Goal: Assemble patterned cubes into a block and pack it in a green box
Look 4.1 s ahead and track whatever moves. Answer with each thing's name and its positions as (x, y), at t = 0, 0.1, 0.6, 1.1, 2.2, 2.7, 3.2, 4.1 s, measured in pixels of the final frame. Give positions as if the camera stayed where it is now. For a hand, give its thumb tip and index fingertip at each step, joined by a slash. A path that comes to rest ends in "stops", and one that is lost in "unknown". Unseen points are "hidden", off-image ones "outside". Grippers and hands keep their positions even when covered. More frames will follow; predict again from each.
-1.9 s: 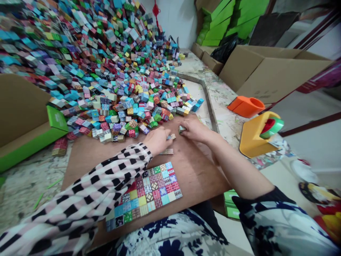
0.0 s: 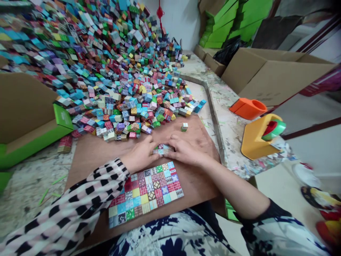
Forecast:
multicolored patterned cube block: (164, 149) (162, 150) (163, 148) (166, 145) (156, 148) stops
red, orange and green cube strip: hidden hidden hidden hidden hidden (166, 111) (182, 140) (185, 153)
green and white cube: (184, 127) (184, 127) (184, 127) (184, 127) hidden hidden hidden (189, 135)
left hand: (159, 155)/(163, 146) (158, 155)/(162, 146) (157, 153)/(161, 142) (157, 149)/(160, 134) (151, 142)/(154, 134) (162, 121)/(158, 113) (164, 116)/(157, 114) (179, 136)/(174, 140)
right hand: (165, 154)/(161, 147) (164, 155)/(159, 147) (164, 155)/(158, 144) (177, 155)/(165, 142) (170, 123)/(168, 108) (168, 120)/(165, 109) (184, 144)/(178, 135) (191, 142)/(186, 134)

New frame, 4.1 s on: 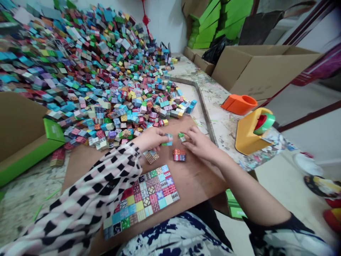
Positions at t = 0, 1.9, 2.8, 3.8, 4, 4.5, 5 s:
right hand: (184, 143)/(179, 136) (181, 160)/(181, 152) (182, 160)/(179, 150) unknown

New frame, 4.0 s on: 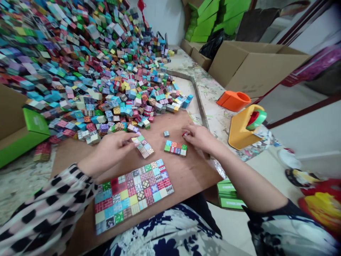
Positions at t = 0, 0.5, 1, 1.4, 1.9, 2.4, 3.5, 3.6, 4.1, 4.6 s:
red, orange and green cube strip: (176, 148) (178, 149) (176, 149) (176, 149) (169, 147) (163, 144) (153, 140) stops
left hand: (137, 143)/(140, 137) (135, 151)/(138, 147) (132, 149)/(134, 141) (138, 149)/(147, 141) (141, 154)/(147, 142) (146, 157)/(143, 138) (146, 157)/(143, 136) (146, 157)/(144, 136) (134, 162)/(134, 146) (112, 201)/(115, 179)
right hand: (186, 136)/(182, 132) (191, 149)/(184, 147) (180, 157)/(180, 143) (180, 154)/(179, 146) (171, 153)/(173, 147) (168, 152)/(165, 143) (161, 141)/(155, 137) (162, 142)/(156, 137) (164, 155)/(158, 149) (158, 180)/(154, 164)

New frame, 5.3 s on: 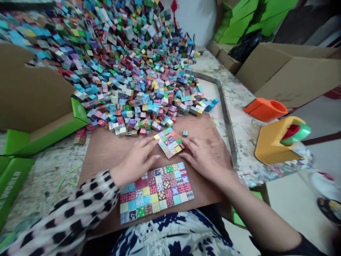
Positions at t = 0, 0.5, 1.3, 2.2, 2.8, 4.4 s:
multicolored patterned cube block: (169, 142) (171, 143) (171, 147) (175, 147) stops
gray-blue cube: (185, 133) (185, 133) (185, 133) (185, 133) (185, 133) (186, 144)
green patterned cube row: hidden hidden (169, 127) (188, 147) (192, 136) (192, 148)
left hand: (157, 155)/(159, 141) (165, 144)/(168, 133) (166, 154)/(169, 138) (159, 127)/(157, 131) (160, 127)/(160, 126) unknown
right hand: (181, 152)/(178, 140) (176, 152)/(172, 142) (174, 130)/(165, 123) (186, 152)/(184, 142) (196, 141)/(186, 131) (190, 152)/(188, 143)

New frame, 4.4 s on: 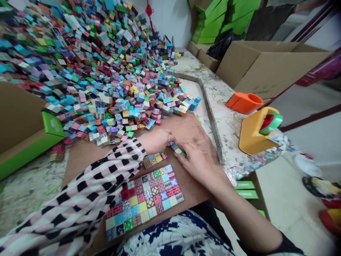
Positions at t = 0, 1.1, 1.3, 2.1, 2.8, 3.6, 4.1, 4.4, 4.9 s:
multicolored patterned cube block: (155, 158) (151, 153) (151, 152) (152, 153) (150, 157) (150, 151) (154, 149) (162, 153) (162, 153)
gray-blue cube: (174, 146) (169, 145) (166, 143) hidden hidden hidden hidden hidden hidden
green patterned cube row: (178, 150) (172, 149) (168, 146) (164, 147) stops
gray and yellow cube cluster: hidden hidden hidden hidden hidden hidden (180, 110) (181, 111) (187, 143)
right hand: (177, 154)/(175, 145) (178, 161)/(161, 137) (172, 158)/(158, 135) (160, 141)/(152, 134) (142, 137)/(147, 136) (175, 132)/(175, 133) (177, 115)/(182, 105) (177, 115)/(183, 107) (186, 147)/(188, 138)

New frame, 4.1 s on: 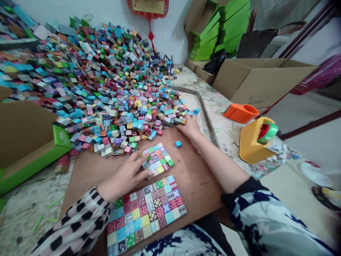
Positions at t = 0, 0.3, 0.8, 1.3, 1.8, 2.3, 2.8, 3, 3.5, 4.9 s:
multicolored patterned cube block: (158, 159) (165, 164) stops
gray and yellow cube cluster: (181, 121) (181, 121) (189, 153) (187, 152) (187, 151) (187, 154) (187, 150) (187, 150) (186, 147) hidden
blue cube cluster: (194, 112) (194, 112) (194, 112) (194, 112) (194, 112) (194, 112) (195, 112) (201, 114) (194, 142) (192, 147)
left hand: (150, 170)/(151, 155) (148, 169)/(149, 155) (165, 152)/(168, 147) (179, 146)/(178, 149) (182, 152)/(185, 148) (184, 157)/(187, 148) (185, 154)/(184, 149) (185, 153)/(186, 147) (185, 151)/(183, 146) (189, 150)/(188, 141)
right hand: (178, 126)/(183, 116) (178, 126)/(183, 118) (188, 157)/(189, 148) (185, 155)/(186, 147) (186, 160)/(185, 142) (190, 149)/(189, 138) (192, 118)/(197, 109) (195, 120)/(201, 109) (197, 138)/(190, 131) (202, 150)/(188, 145)

